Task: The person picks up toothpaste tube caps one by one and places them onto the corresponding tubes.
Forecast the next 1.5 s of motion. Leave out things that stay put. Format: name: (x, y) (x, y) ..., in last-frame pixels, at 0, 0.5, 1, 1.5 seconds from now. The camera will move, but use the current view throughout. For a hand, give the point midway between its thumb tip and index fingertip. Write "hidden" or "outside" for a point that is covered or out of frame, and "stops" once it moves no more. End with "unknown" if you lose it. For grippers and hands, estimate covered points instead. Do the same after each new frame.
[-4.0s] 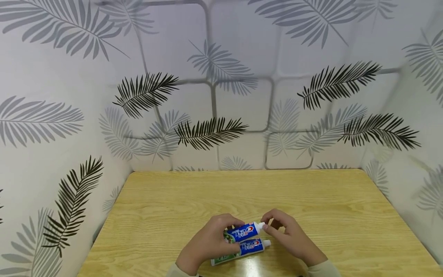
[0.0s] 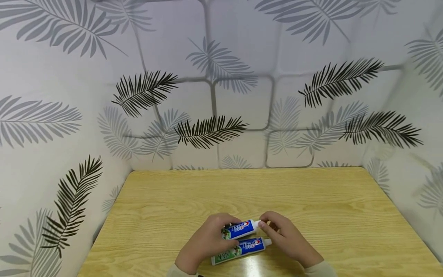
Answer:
blue and green toothpaste tube: (237, 229) (237, 230) (233, 227) (221, 218)
white toothpaste cap: (258, 224) (258, 225) (254, 219) (241, 210)
left hand: (241, 225) (242, 226) (238, 222) (228, 213)

